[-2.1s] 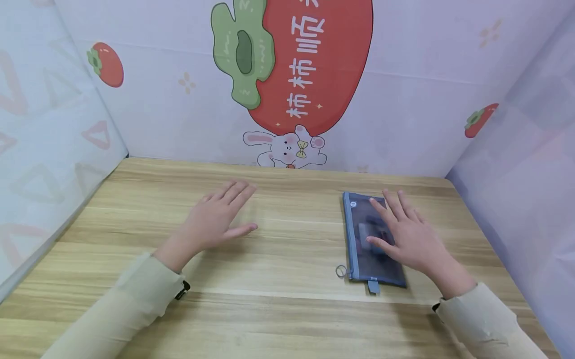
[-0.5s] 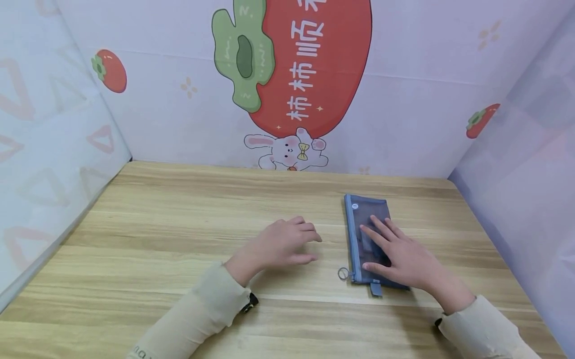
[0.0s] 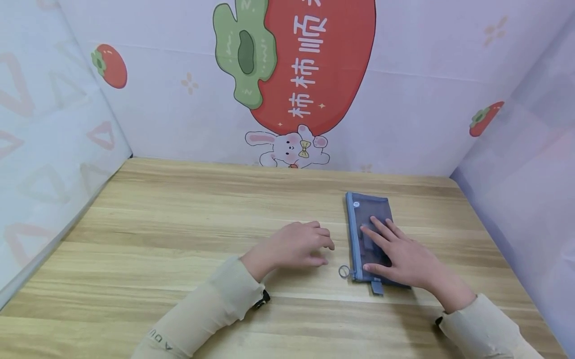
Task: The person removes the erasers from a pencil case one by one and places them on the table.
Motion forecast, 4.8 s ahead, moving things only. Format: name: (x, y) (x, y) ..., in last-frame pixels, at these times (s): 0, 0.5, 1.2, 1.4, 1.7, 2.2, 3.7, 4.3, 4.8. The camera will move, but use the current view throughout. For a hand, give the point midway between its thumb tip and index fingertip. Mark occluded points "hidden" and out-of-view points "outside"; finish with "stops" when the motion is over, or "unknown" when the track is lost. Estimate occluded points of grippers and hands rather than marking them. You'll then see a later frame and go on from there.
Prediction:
left hand: (332, 259) (338, 265) (344, 271) (345, 272) (343, 271) (346, 267) (348, 256) (343, 243) (341, 234)

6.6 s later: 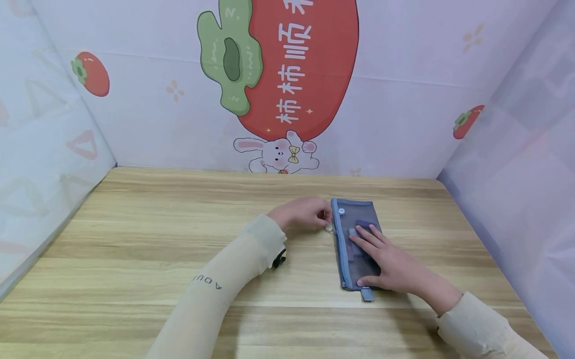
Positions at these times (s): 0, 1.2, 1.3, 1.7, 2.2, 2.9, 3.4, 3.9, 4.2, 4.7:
left hand: (329, 226) (324, 215) (325, 214) (324, 212) (324, 210) (323, 204) (321, 204) (322, 200) (324, 199) (328, 219)

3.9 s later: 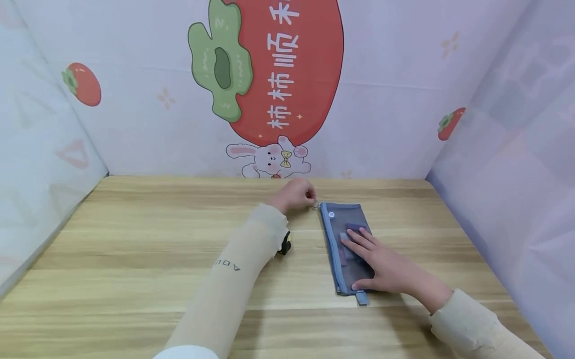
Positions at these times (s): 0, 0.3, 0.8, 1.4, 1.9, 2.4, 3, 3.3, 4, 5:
blue mesh zipper pencil case: (354, 249) (353, 249) (353, 248) (354, 247) (356, 246) (358, 245) (358, 246) (359, 248) (362, 245) (363, 239)
left hand: (314, 202) (316, 202) (320, 220) (328, 249) (329, 251) (331, 259) (335, 254) (343, 255) (344, 249) (339, 253)
right hand: (346, 263) (346, 264) (347, 260) (339, 269) (347, 262) (363, 247) (365, 246) (360, 243) (369, 232) (375, 218)

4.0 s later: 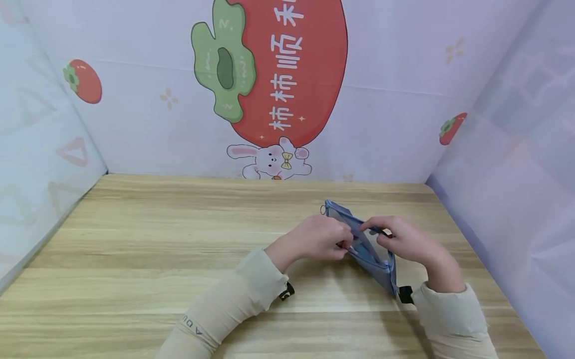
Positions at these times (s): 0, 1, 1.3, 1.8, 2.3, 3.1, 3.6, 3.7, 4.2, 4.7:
left hand: (345, 252) (340, 257) (340, 260) (339, 264) (345, 264) (349, 269) stops
right hand: (370, 235) (376, 222) (374, 223) (372, 227) stops

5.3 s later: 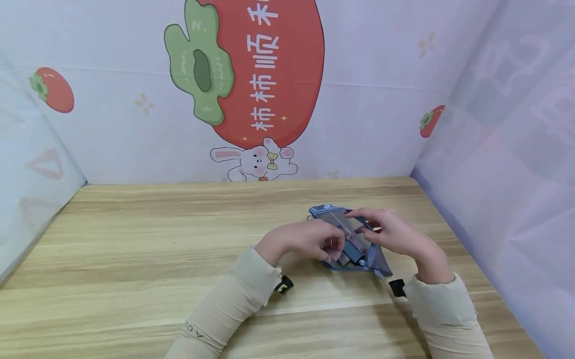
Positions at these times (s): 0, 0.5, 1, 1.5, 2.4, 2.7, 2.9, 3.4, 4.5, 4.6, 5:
small mauve-pink eraser: (333, 253) (326, 245) (306, 240) (288, 235) (257, 237) (245, 241) (239, 241) (231, 241) stops
left hand: (336, 259) (330, 249) (311, 244) (293, 240) (262, 244) (248, 248) (241, 247) (233, 247) stops

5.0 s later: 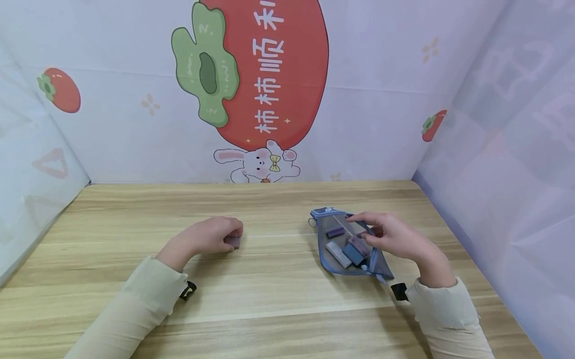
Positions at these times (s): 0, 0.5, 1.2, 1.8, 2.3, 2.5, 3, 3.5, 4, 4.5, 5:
left hand: (233, 245) (234, 246) (241, 240) (254, 238) (271, 242) (276, 240) (292, 240) (306, 240) (319, 244) (333, 252) (342, 250)

